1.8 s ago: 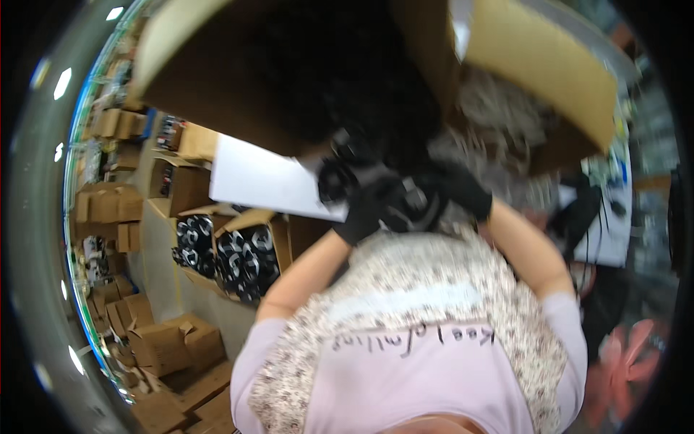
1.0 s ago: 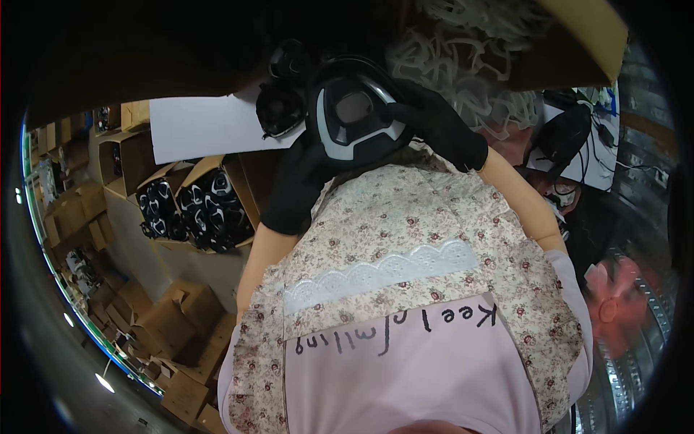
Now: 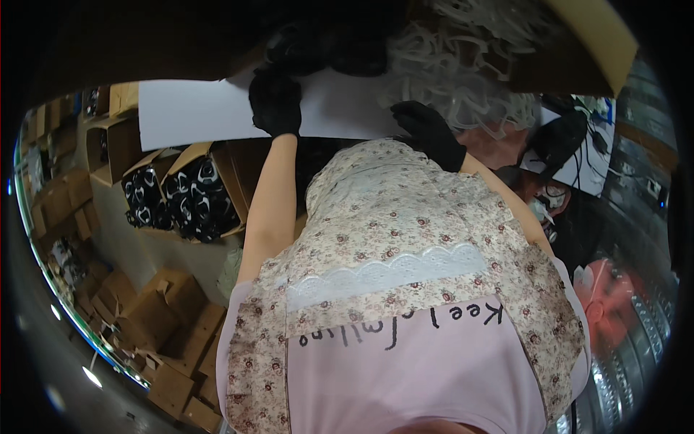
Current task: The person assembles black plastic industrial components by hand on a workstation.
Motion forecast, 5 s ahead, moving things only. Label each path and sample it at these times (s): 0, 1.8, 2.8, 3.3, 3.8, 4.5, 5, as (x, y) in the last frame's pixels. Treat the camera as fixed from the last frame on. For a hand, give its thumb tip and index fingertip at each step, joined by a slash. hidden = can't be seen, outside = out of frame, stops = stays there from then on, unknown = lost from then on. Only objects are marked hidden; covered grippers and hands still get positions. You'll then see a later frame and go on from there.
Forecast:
black plastic mask shell: (274, 82) (368, 59) (391, 49) (394, 95) (394, 102) (394, 113) (396, 101)
white plastic U-shaped trim: hidden hidden (402, 15) (382, 53) (385, 83) (383, 96) (390, 84)
left hand: (294, 88)/(275, 77) (340, 77)/(345, 61) (383, 84)/(392, 70) (345, 73)/(367, 55) (346, 77)/(362, 62) (371, 93)/(349, 65) (358, 94)/(358, 80)
right hand: (404, 120)/(398, 108) (472, 20)/(478, 13) (428, 59)/(417, 42) (418, 87)/(404, 56) (415, 109)/(416, 78) (407, 85)/(407, 70) (418, 90)/(429, 66)

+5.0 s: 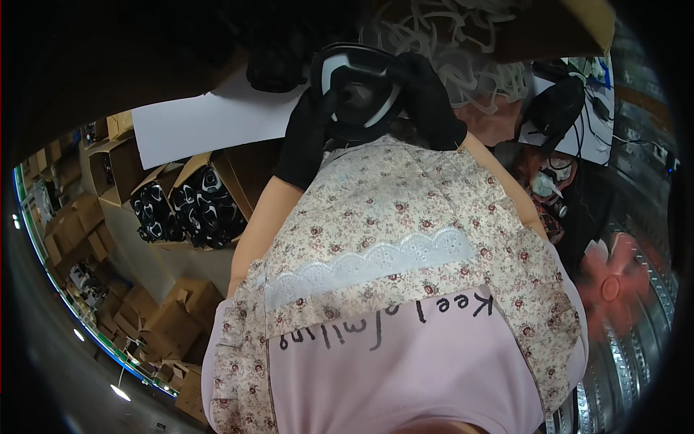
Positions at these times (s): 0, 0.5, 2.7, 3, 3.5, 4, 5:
black plastic mask shell: (356, 92) (347, 109) (321, 94) (299, 109) (272, 129) (273, 132) hidden
white plastic U-shaped trim: (358, 74) (350, 122) (329, 116) (307, 126) (284, 141) (286, 144) hidden
left hand: (326, 89)/(327, 76) (328, 106)/(329, 88) (294, 122)/(303, 99) (273, 141)/(281, 119) (275, 161)/(267, 138) (290, 169)/(276, 145) (260, 89)/(256, 88)
right hand: (388, 75)/(397, 48) (355, 93)/(345, 62) (370, 87)/(356, 72) (357, 108)/(342, 94) (324, 124)/(311, 99) (314, 121)/(310, 107) (410, 49)/(421, 36)

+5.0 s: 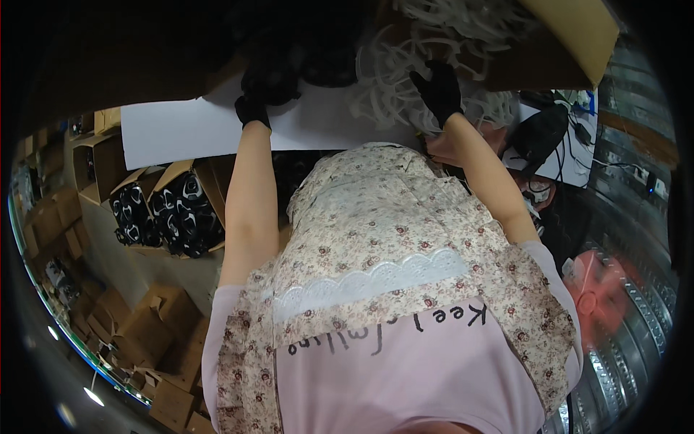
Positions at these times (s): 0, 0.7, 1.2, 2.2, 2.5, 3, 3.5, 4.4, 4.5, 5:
black plastic mask shell: (271, 80) (307, 83) (353, 100) (356, 104) (358, 108) (358, 116) (360, 116) (362, 121) stops
white plastic U-shaped trim: hidden (366, 87) (356, 88) (355, 86) (358, 89) (358, 95) (359, 97) (363, 104) stops
left hand: (259, 94)/(254, 91) (279, 82)/(291, 71) (313, 86)/(338, 78) (331, 99)/(339, 85) (336, 106)/(342, 93) (328, 109)/(344, 100) (332, 114)/(339, 100) (350, 110)/(333, 88) (350, 109)/(335, 89) (336, 98)/(339, 91)
right hand: (414, 75)/(425, 64) (395, 78)/(391, 55) (378, 87)/(387, 78) (380, 86)/(379, 53) (383, 94)/(382, 52) (386, 102)/(378, 62) (392, 90)/(386, 60) (394, 86)/(386, 65) (394, 86)/(385, 66) (397, 91)/(395, 73)

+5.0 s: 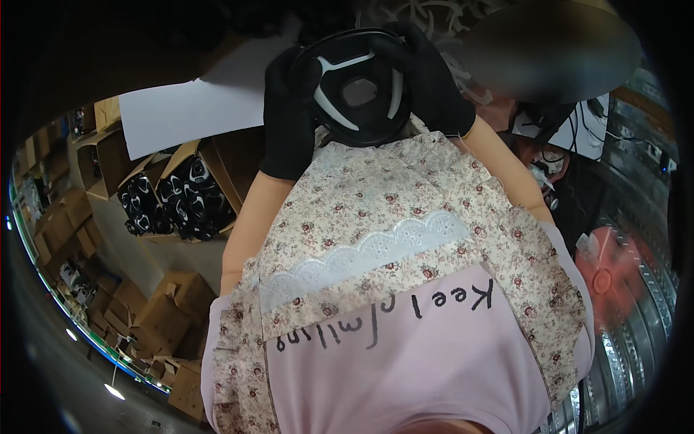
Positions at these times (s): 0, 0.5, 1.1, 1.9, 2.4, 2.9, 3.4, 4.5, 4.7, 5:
black plastic mask shell: (356, 88) (357, 31) (343, 95) (343, 82) (346, 88) (317, 79) (279, 134) hidden hidden hidden
white plastic U-shaped trim: (350, 65) (361, 10) (343, 110) (339, 101) (344, 110) (323, 102) (285, 147) hidden hidden hidden
black plastic mask shell: hidden hidden hidden hidden hidden hidden (260, 13) (286, 55) (284, 66) (286, 66)
left hand: (314, 64)/(318, 57) (327, 50)/(333, 43) (330, 88)/(331, 68) (319, 79)/(318, 66) (325, 83)/(317, 74) (280, 107)/(297, 89) (261, 153)/(267, 138) (283, 74)/(279, 61) (276, 95)/(276, 82) (286, 91)/(289, 96)
right hand: (380, 49)/(378, 32) (395, 30)/(395, 6) (357, 76)/(344, 54) (347, 60)/(332, 33) (340, 63)/(329, 49) (361, 84)/(348, 48) (367, 91)/(354, 69) (393, 25)/(385, 12) (414, 22)/(400, 5) (412, 16)/(410, 6)

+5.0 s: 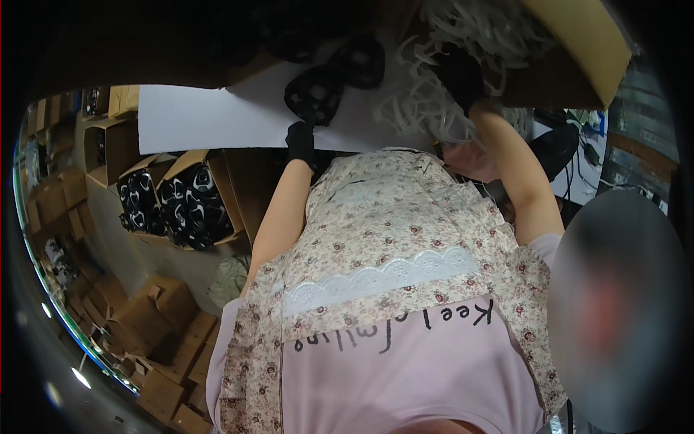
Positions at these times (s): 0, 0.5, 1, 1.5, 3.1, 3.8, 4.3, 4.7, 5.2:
black plastic mask shell: (314, 94) (331, 90) (413, 113) (416, 114) (428, 125) (425, 127) (443, 147) stops
white plastic U-shaped trim: hidden (375, 81) (382, 102) (387, 107) (418, 125) (413, 123) (422, 154) stops
left hand: (309, 119)/(309, 124) (306, 95)/(307, 94) (347, 97)/(354, 85) (377, 110)/(369, 92) (381, 83)/(385, 72) (408, 120)/(400, 86) (402, 127)/(395, 107) (403, 122)/(403, 103) (400, 113)/(401, 98)
right hand: (437, 65)/(436, 55) (423, 81)/(415, 75) (431, 99)/(422, 90) (422, 106)/(425, 90) (426, 88)/(422, 72) (429, 106)/(426, 58) (427, 120)/(414, 98) (433, 116)/(422, 97) (426, 111)/(421, 98)

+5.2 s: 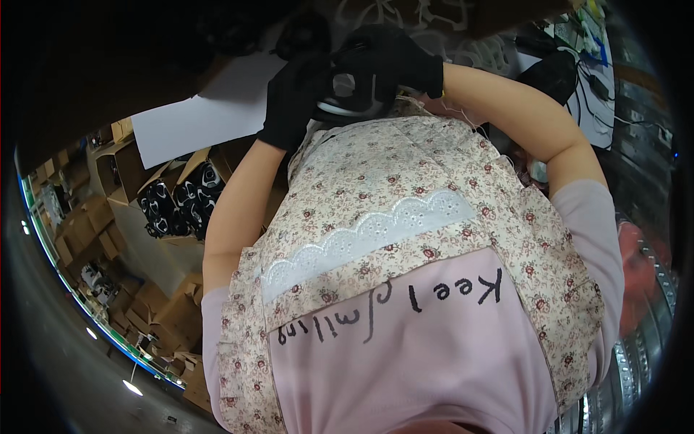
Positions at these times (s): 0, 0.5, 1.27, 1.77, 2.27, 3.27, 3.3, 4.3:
black plastic mask shell: (347, 89) (341, 72) (325, 64) (315, 70) (325, 83) (299, 118) (289, 115) hidden
white plastic U-shaped trim: (356, 106) (345, 95) (332, 86) (327, 91) (327, 109) (299, 92) (286, 101) hidden
black plastic mask shell: (304, 38) (304, 38) (304, 38) (304, 38) (304, 38) (304, 38) (304, 38) (313, 66)
left hand: (323, 75)/(323, 60) (319, 78)/(315, 58) (306, 80)/(303, 66) (306, 110)/(307, 82) (323, 129)/(311, 101) (293, 122)/(303, 106) (284, 127)/(293, 109) (311, 102)/(297, 72)
right hand: (343, 64)/(343, 53) (349, 54)/(345, 11) (332, 49)/(320, 23) (361, 58)/(351, 49) (350, 50)/(343, 33) (310, 102)/(291, 62) (313, 98)/(294, 64) (381, 39)/(369, 23)

